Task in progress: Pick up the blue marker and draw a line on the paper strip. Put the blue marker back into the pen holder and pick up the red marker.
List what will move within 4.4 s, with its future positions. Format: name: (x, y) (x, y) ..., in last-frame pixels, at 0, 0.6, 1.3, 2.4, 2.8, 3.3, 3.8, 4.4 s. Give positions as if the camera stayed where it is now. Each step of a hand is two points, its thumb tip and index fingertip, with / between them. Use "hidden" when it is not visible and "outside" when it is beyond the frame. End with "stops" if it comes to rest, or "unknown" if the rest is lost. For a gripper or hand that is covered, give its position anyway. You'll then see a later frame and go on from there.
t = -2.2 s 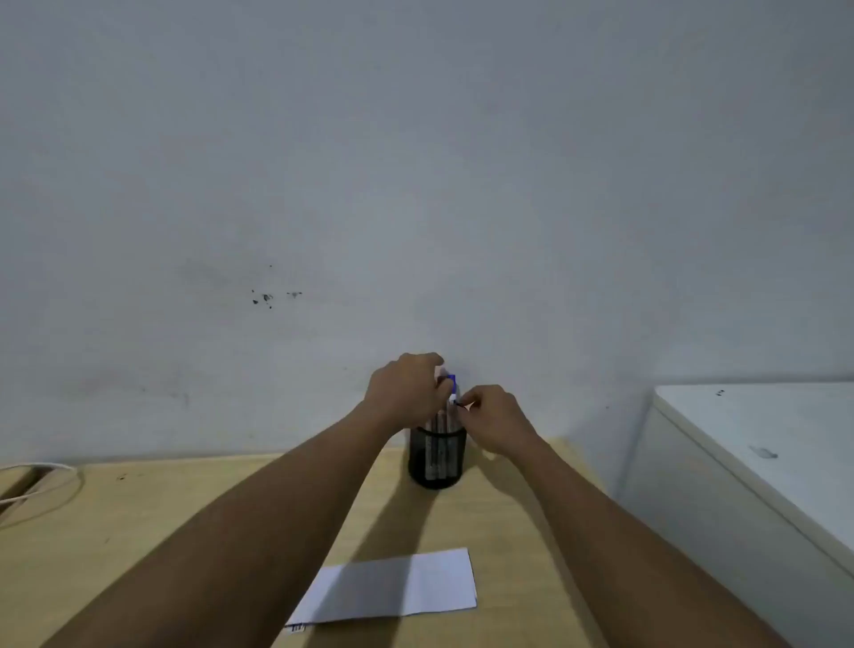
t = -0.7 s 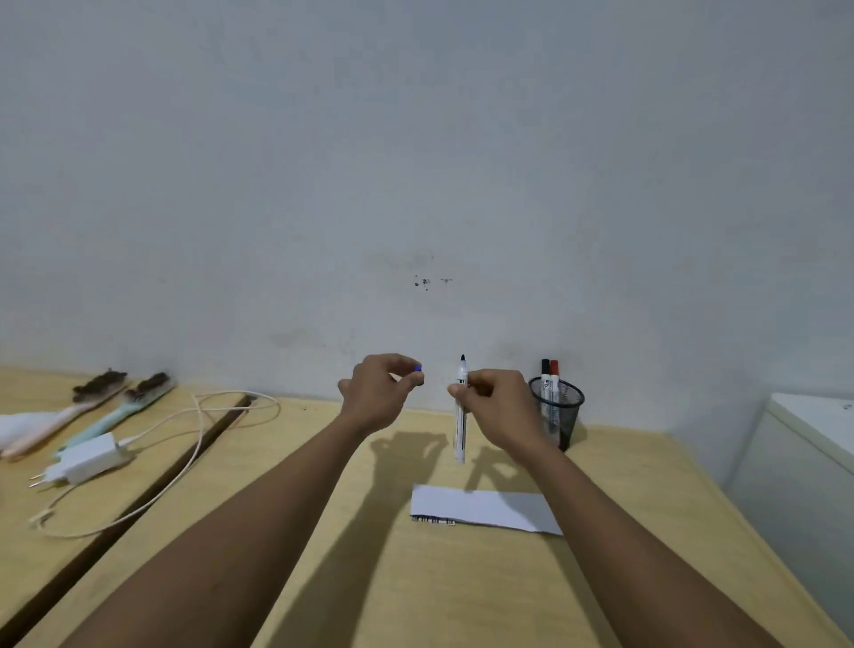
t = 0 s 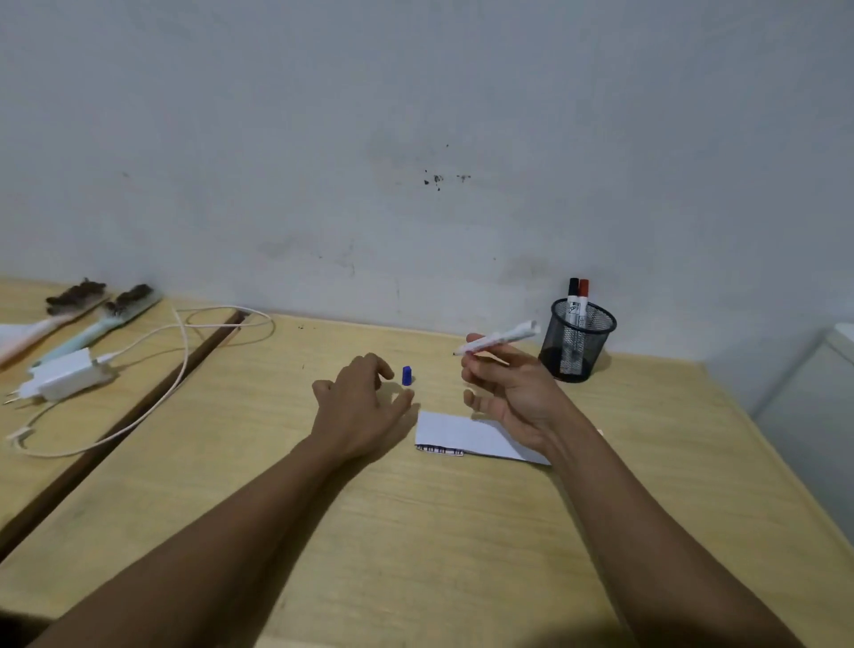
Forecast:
blue marker: (498, 338) (468, 380) (463, 384) (505, 343) (521, 350) (587, 341) (607, 328) (605, 298)
blue marker cap: (407, 375) (407, 375) (407, 375) (407, 375) (415, 363) (500, 343) (535, 343) (601, 270)
left hand: (410, 392)/(392, 380) (420, 429)/(415, 426) (422, 433)/(411, 416) (411, 391)/(395, 368) (421, 367)/(418, 369) (504, 349)/(508, 346) (543, 350)/(543, 345) (612, 270)/(609, 259)
right hand: (467, 365)/(463, 344) (432, 394)/(434, 400) (429, 397)/(432, 401) (466, 347)/(460, 357) (481, 353)/(479, 361) (539, 334)/(531, 345) (556, 325)/(554, 345) (606, 288)/(609, 272)

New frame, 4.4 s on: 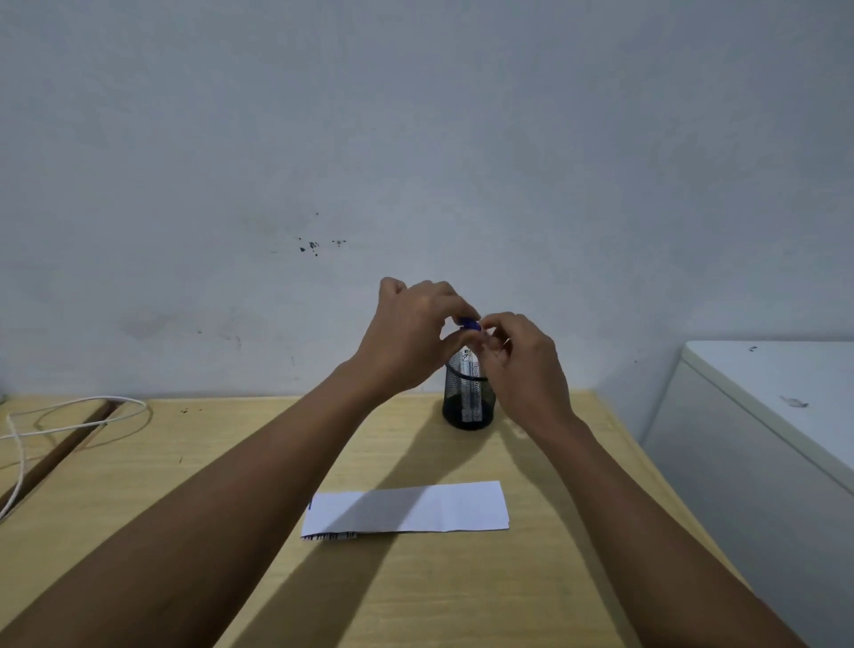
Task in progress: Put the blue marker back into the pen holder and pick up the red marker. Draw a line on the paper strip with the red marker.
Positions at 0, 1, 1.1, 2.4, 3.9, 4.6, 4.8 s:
blue marker: (471, 354) (488, 366) (488, 365) hidden (474, 369) stops
blue marker cap: (470, 325) (491, 335) (491, 334) hidden (474, 334) stops
red marker: hidden hidden hidden (435, 314) (382, 430) (360, 450) (360, 452)
red marker cap: hidden hidden hidden (374, 316) hidden (279, 463) (279, 463)
left hand: (476, 325)/(473, 315) (473, 334)/(476, 324) (474, 333)/(475, 322) (374, 304)/(376, 319) (287, 447)/(285, 458) (314, 521)/(296, 504) (313, 521)/(307, 505)
right hand: (478, 340)/(480, 325) (493, 347)/(493, 322) (499, 346)/(494, 320) (439, 310)/(432, 317) (351, 435)/(343, 426) (327, 462)/(329, 481) (327, 462)/(329, 481)

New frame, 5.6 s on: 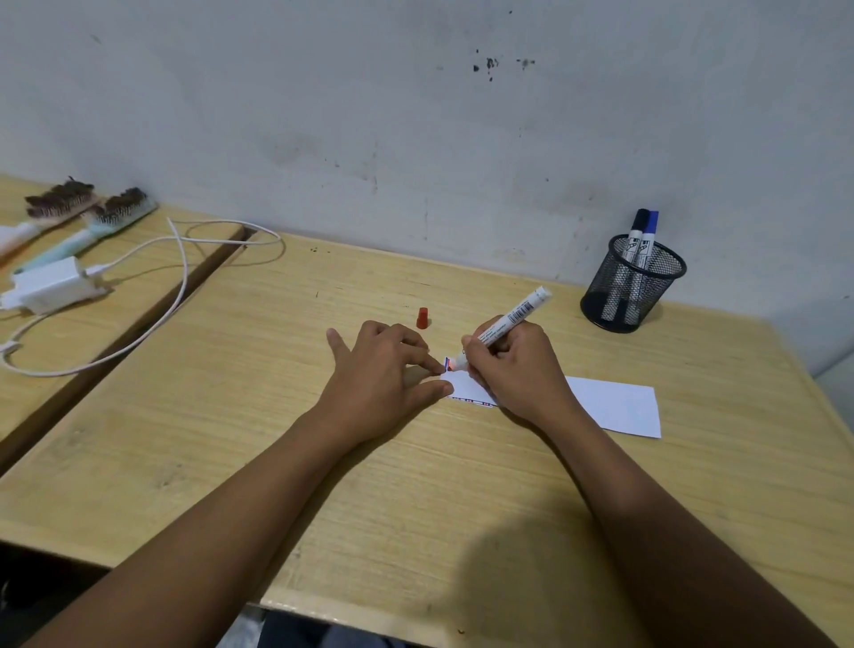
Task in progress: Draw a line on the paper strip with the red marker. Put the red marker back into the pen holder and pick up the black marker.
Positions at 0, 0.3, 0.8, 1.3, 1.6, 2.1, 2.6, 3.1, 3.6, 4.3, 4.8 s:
red marker: (502, 327) (511, 322) (574, 284) (694, 250) (743, 241) (751, 168) (701, 229) (656, 269) (649, 268) stops
red marker cap: (423, 317) (423, 317) (429, 303) (588, 267) (647, 258) (727, 158) (729, 179) (671, 223) hidden hidden (662, 222)
black marker: (626, 265) (626, 265) (626, 265) (626, 265) (626, 265) (626, 265) (626, 265) (631, 263) (688, 176) (669, 191) (614, 205)
black marker cap: (640, 219) (640, 219) (640, 219) (640, 219) (640, 219) (640, 219) (640, 219) (641, 219) (655, 124) (576, 187) (520, 202)
left hand: (454, 379)/(443, 362) (455, 380)/(441, 362) (445, 297)/(440, 302) (583, 272)/(589, 262) (646, 265)/(651, 253) (745, 151)/(739, 138) (665, 213)/(651, 189) (640, 231)/(641, 198) (672, 127)/(661, 103) (604, 160)/(563, 206) (516, 170)/(519, 220)
right hand: (464, 335)/(465, 347) (476, 327)/(477, 344) (535, 281)/(528, 295) (642, 236)/(626, 258) (693, 225)/(663, 259) (729, 196)/(752, 158) (718, 204)/(736, 176) (671, 235)/(678, 205) (704, 188)/(705, 176) (617, 174)/(603, 191) (573, 190)/(557, 196)

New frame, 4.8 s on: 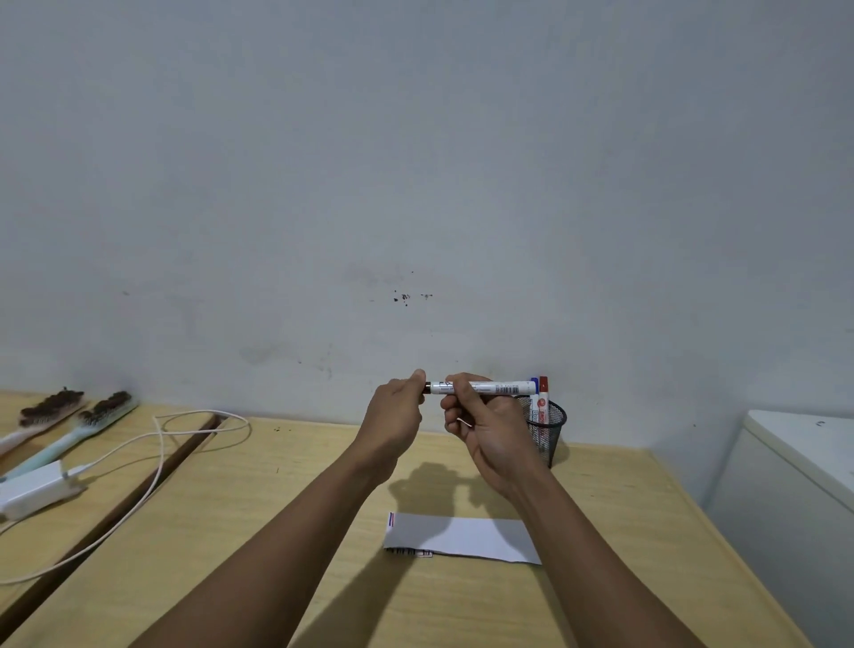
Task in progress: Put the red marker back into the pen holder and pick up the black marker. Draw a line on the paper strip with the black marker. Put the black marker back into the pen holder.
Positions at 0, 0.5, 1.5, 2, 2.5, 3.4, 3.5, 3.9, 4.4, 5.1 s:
black marker: (480, 387) (468, 401) (489, 450) (441, 460) (434, 478) (429, 480) (429, 480) (427, 482) (450, 456) (516, 426)
black marker cap: (426, 387) (414, 396) (383, 466) (380, 471) (380, 471) (380, 471) (380, 471) (380, 471) (380, 471) (422, 439)
left hand: (418, 369)/(429, 398) (413, 371)/(420, 405) (382, 461)/(383, 458) (396, 522)/(379, 503) (397, 536)/(387, 524) (396, 540)/(386, 525) (395, 541)/(387, 526) (396, 542)/(386, 525) (397, 534)/(382, 522) (416, 438)/(416, 437)
right hand: (454, 380)/(445, 384) (444, 401)/(431, 388) (463, 457)/(464, 447) (412, 472)/(413, 482) (405, 494)/(409, 503) (402, 495)/(404, 503) (402, 496)/(403, 502) (400, 505)/(404, 512) (421, 465)/(425, 478) (474, 427)/(473, 440)

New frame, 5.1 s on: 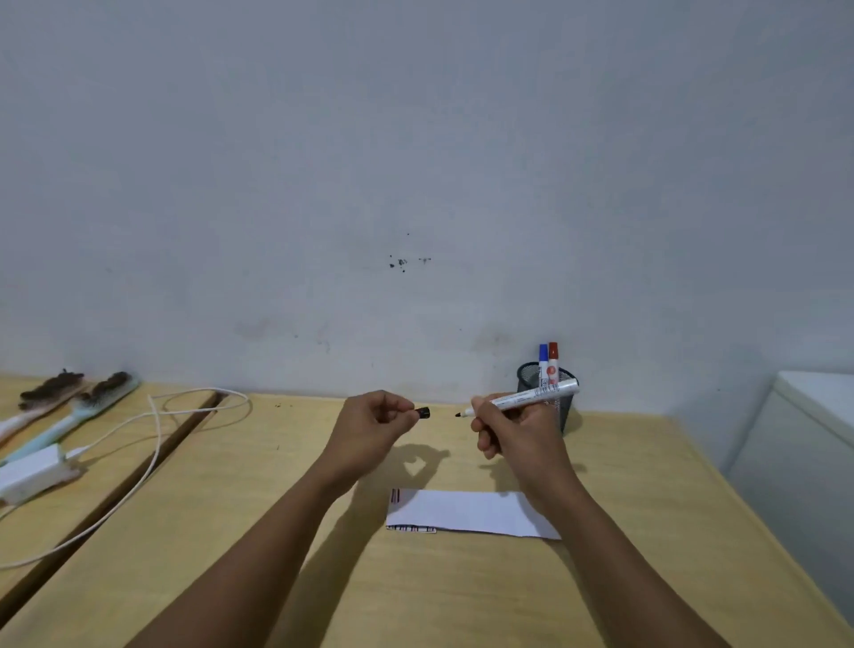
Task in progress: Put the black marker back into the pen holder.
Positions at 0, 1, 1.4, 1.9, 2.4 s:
black marker: (520, 398) (555, 349) (529, 324) (567, 298) (567, 356)
black marker cap: (422, 413) (491, 361) (483, 324) (571, 265) (570, 323)
left hand: (416, 412)/(416, 411) (486, 356)/(497, 366) (492, 328)/(494, 320) (548, 304)/(537, 274) (554, 399)/(532, 354)
right hand: (477, 399)/(476, 413) (505, 344)/(502, 371) (531, 310)/(514, 343) (562, 287)/(565, 283) (564, 344)/(565, 311)

